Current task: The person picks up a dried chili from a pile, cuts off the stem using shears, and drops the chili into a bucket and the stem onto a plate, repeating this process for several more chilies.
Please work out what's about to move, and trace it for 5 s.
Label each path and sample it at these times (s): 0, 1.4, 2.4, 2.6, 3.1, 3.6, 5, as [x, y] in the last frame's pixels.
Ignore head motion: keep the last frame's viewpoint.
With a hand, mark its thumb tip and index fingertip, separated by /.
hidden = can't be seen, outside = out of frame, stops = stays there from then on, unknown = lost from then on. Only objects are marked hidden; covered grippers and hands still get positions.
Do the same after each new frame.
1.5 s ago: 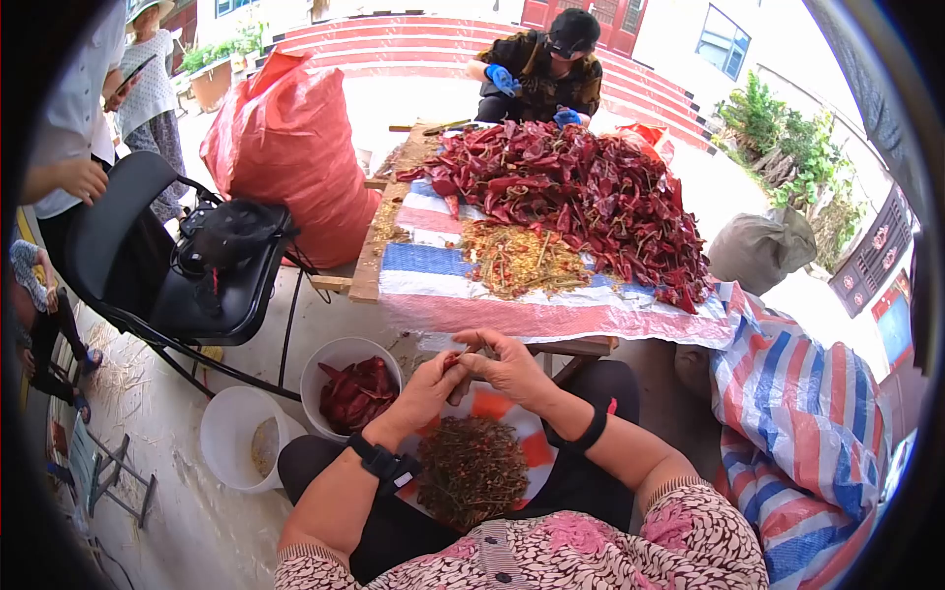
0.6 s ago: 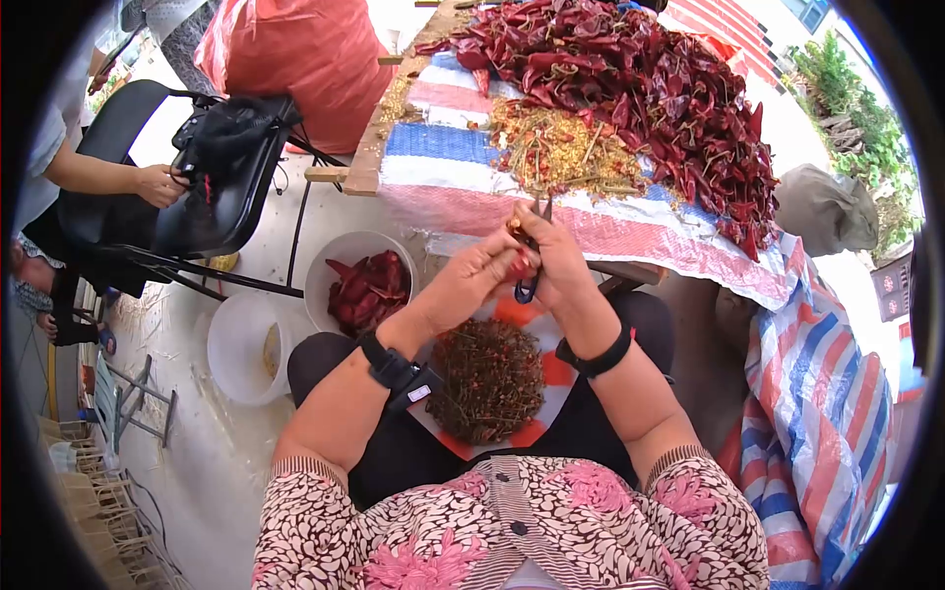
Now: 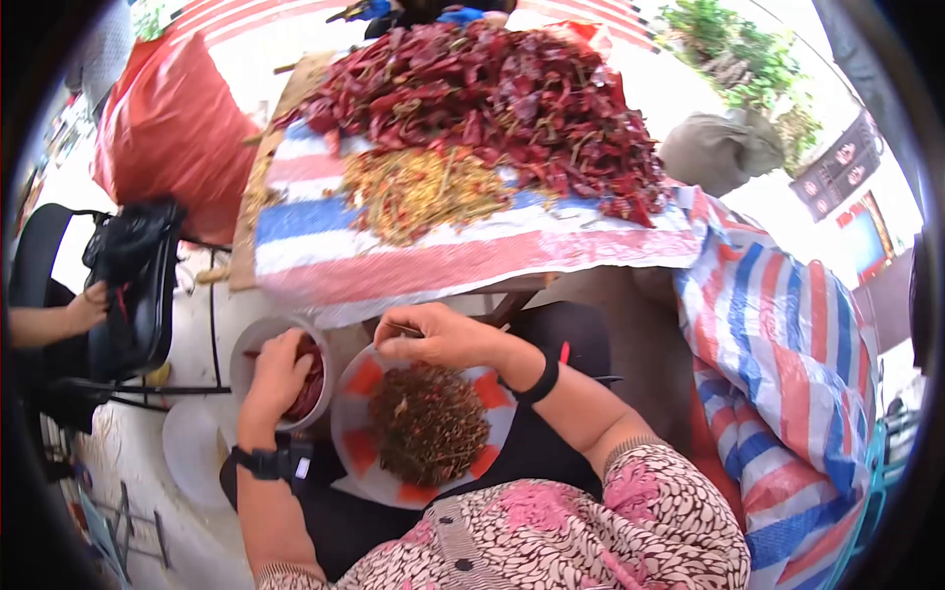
small blue-handled shears: [405, 330] hidden hidden hidden hidden hidden [434, 234]
left hand: [314, 352]/[313, 338] [341, 395]/[338, 377] [370, 395]/[368, 378] [372, 388]/[372, 368] [360, 390]/[359, 370] [364, 401]/[361, 383] [346, 322]/[363, 303]
right hand: [385, 351]/[386, 348] [631, 128]/[623, 124] [491, 93]/[489, 84] [484, 77]/[476, 73] [609, 83]/[613, 84] [616, 227]/[632, 201] [386, 178]/[386, 191]

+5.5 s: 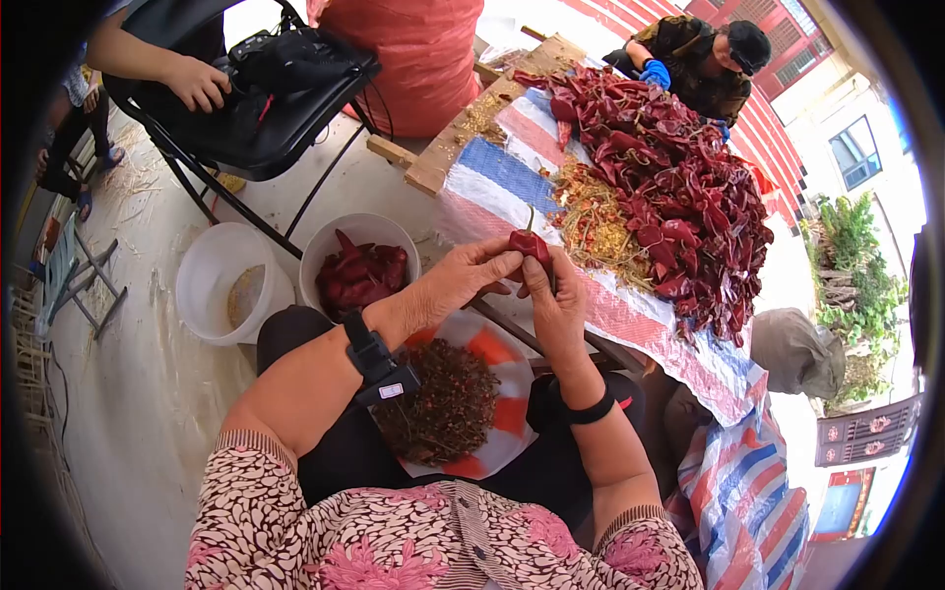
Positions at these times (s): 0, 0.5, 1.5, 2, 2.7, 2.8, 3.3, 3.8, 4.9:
small blue-handled shears: [552, 276] [578, 279] [556, 309] [538, 345] [544, 357] [619, 289] [636, 287] [510, 408] [571, 327]
dried red chili: [529, 248] [523, 280] [530, 286] [485, 290] [418, 280] hidden hidden hidden hidden
left hand: [518, 256]/[534, 252] [535, 275]/[546, 262] [536, 297]/[537, 283] [490, 304]/[499, 279] [418, 305]/[424, 285] [420, 310]/[426, 291] [423, 320]/[429, 300] [423, 320]/[427, 300] [432, 322]/[442, 303]
right hand: [530, 260]/[522, 252] [544, 268]/[545, 263] [561, 266]/[550, 278] [522, 356]/[535, 347] [542, 360]/[529, 345] [598, 288]/[595, 263] [621, 271]/[621, 237] [477, 433]/[467, 425] [681, 200]/[682, 197]

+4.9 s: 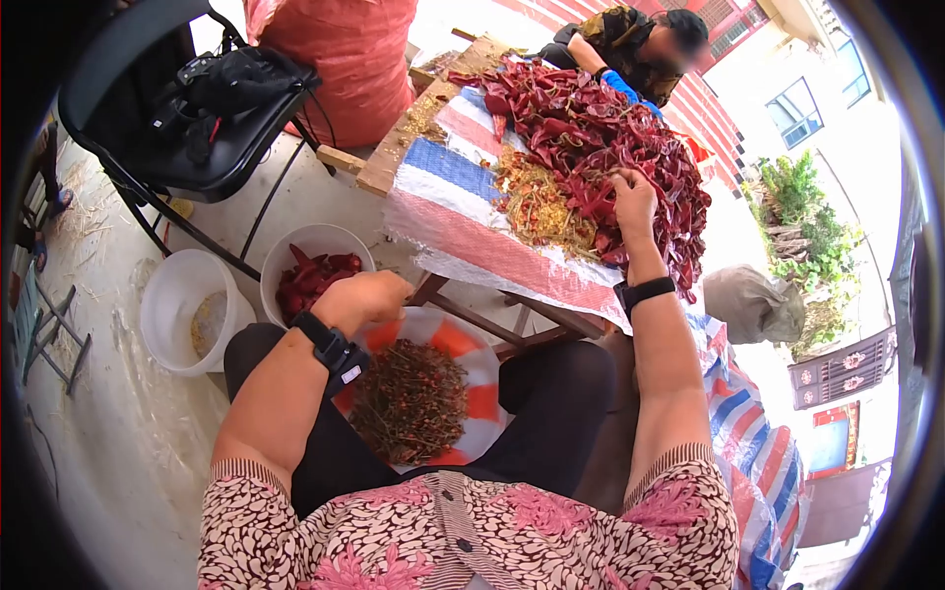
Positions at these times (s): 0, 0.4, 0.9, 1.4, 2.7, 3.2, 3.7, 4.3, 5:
small blue-handled shears: [529, 298] [554, 243] [511, 252] [502, 274] [477, 349] [498, 332] [527, 308] [509, 284] [479, 310]
dried red chili: [605, 198] [505, 243] [469, 249] [469, 269] hidden hidden hidden hidden hidden
dried red chili: hidden hidden hidden hidden hidden [617, 207] [487, 259] [453, 280] [444, 285]
left hand: [398, 316]/[404, 297] [477, 262]/[485, 234] [476, 257]/[479, 238] [479, 274]/[476, 282] [358, 282]/[375, 258] [383, 326]/[390, 305] [470, 256]/[491, 264] [471, 281]/[484, 275] [450, 304]/[454, 307]
right hand: [616, 173]/[617, 171] [535, 207]/[528, 203] [483, 244]/[480, 235] [476, 264]/[482, 257] [474, 361]/[465, 358] [621, 215]/[628, 203] [509, 282]/[513, 277] [471, 272]/[470, 254] [472, 267]/[465, 276]

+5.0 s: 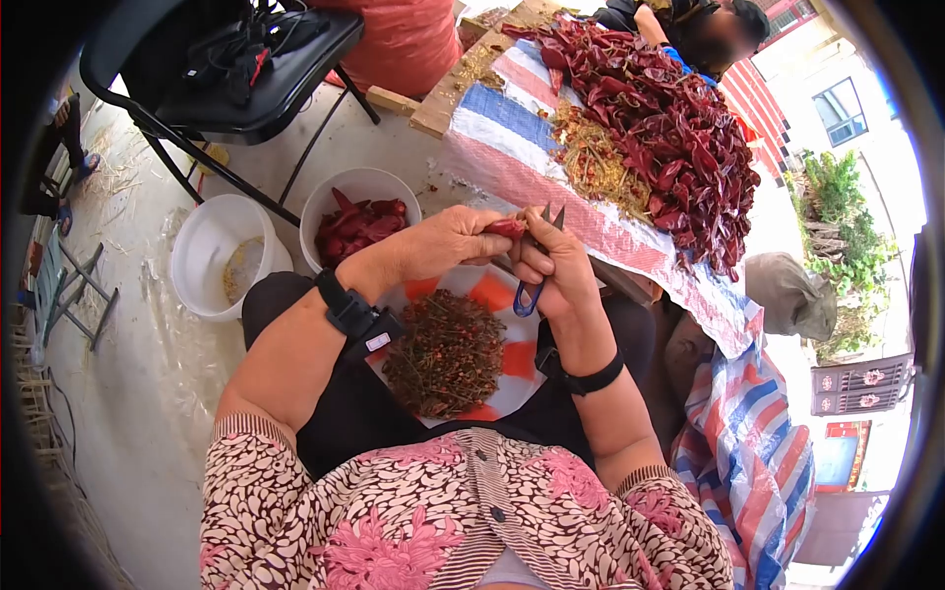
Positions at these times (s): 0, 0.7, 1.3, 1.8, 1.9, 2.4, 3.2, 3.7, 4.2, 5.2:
small blue-handled shears: [539, 257] [508, 323] hidden hidden hidden hidden [696, 216] [581, 234] [569, 258] [575, 301]
dried red chili: [505, 227] [437, 237] [415, 270] hidden hidden hidden hidden hidden hidden hidden
dried red chili: hidden hidden hidden hidden hidden hidden [650, 188] [534, 222] [539, 233] [407, 210]
left hand: [511, 247]/[513, 251] [420, 244]/[436, 238] [396, 273]/[413, 267] [370, 216]/[371, 195] [366, 182]/[361, 160] [352, 147]/[358, 137] [495, 208]/[502, 185] [535, 234]/[543, 207] [546, 244]/[550, 251] [411, 256]/[428, 224]
right hand: [534, 211]/[527, 220] [485, 334]/[486, 329] [451, 350]/[446, 337] [665, 200]/[677, 186] [673, 185]/[683, 175] [676, 193]/[680, 187] [680, 177]/[678, 178] [552, 217]/[551, 216] [564, 215]/[561, 227] [572, 295]/[577, 286]

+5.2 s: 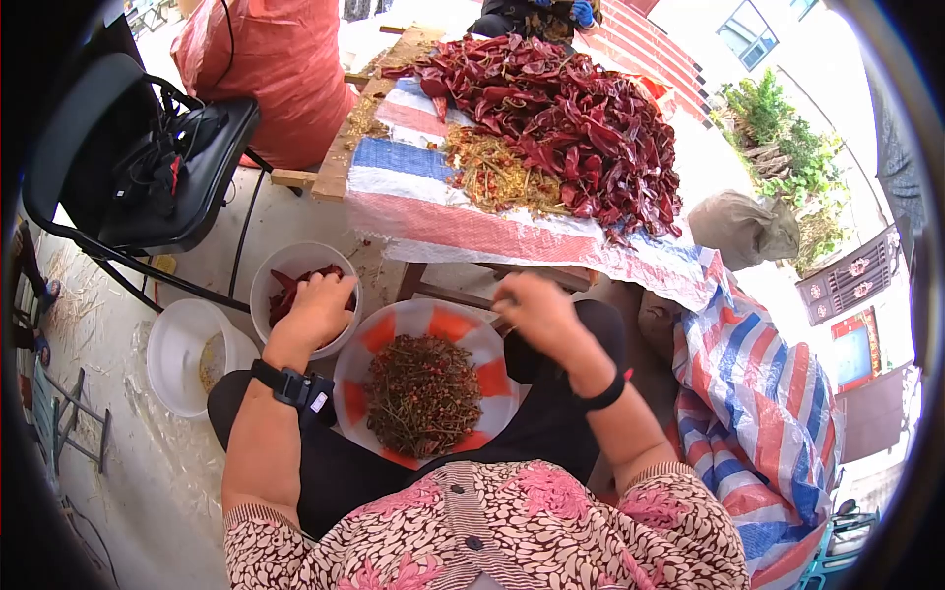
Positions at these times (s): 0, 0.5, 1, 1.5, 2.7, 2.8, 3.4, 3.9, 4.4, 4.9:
small blue-handled shears: [505, 313] [546, 269] [591, 220] [473, 329] [473, 308] [475, 307] [452, 309] [450, 316] [440, 324] [448, 330]
dried red chili: hidden [574, 196] [547, 181] [440, 277] [415, 273] [415, 276] [417, 287] [417, 301] [416, 295] [406, 308]
left hand: [346, 316]/[353, 283] [371, 333]/[376, 312] [445, 291]/[452, 282] [449, 282]/[455, 273] [422, 282]/[428, 275] [421, 285]/[428, 278] [415, 290]/[423, 285] [417, 303]/[428, 305] [417, 310]/[417, 287] [407, 316]/[413, 316]
right hand: [500, 308]/[503, 298] [586, 206]/[585, 197] [565, 207]/[566, 198] [446, 321]/[450, 307] [458, 326]/[469, 286] [460, 322]/[469, 287] [456, 325]/[458, 298] [444, 330]/[441, 315] [439, 328]/[428, 322] [433, 345]/[433, 323]

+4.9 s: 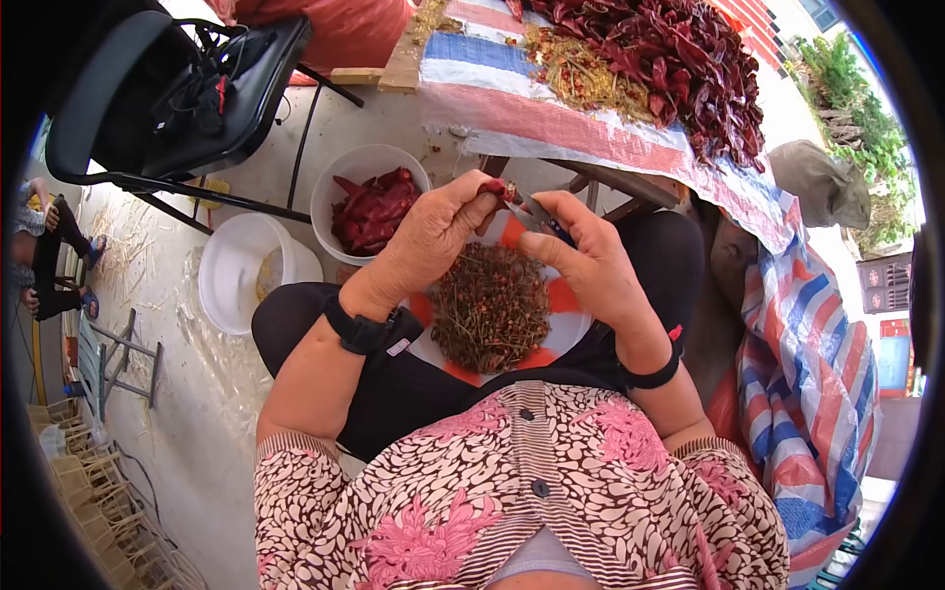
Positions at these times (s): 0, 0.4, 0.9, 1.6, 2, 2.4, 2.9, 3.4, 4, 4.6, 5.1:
small blue-handled shears: [543, 220] [549, 219] [548, 227] [540, 236] [546, 250] [547, 235] [547, 256] [549, 289] [538, 300] [530, 308] [683, 120]
dried red chili: [496, 192] [500, 195] [500, 205] [505, 220] [521, 225] [516, 222] [516, 254] [516, 287] [444, 218] [408, 185] hidden
left hand: [497, 199]/[503, 201] [498, 201]/[505, 211] [501, 212]/[506, 214] [506, 228]/[505, 222] [518, 230]/[526, 231] [512, 226]/[522, 223] [522, 245]/[527, 266] [522, 282]/[521, 301] [449, 230]/[441, 222] [418, 224]/[413, 204] [431, 253]/[430, 234]
right hand: [526, 235]/[525, 212] [541, 233]/[535, 206] [536, 251]/[535, 214] [536, 254]/[535, 228] [557, 250]/[532, 252] [540, 251]/[526, 230] [543, 280]/[532, 251] [566, 291]/[532, 294] [537, 316]/[538, 288] [530, 324]/[518, 286] [669, 118]/[676, 116]

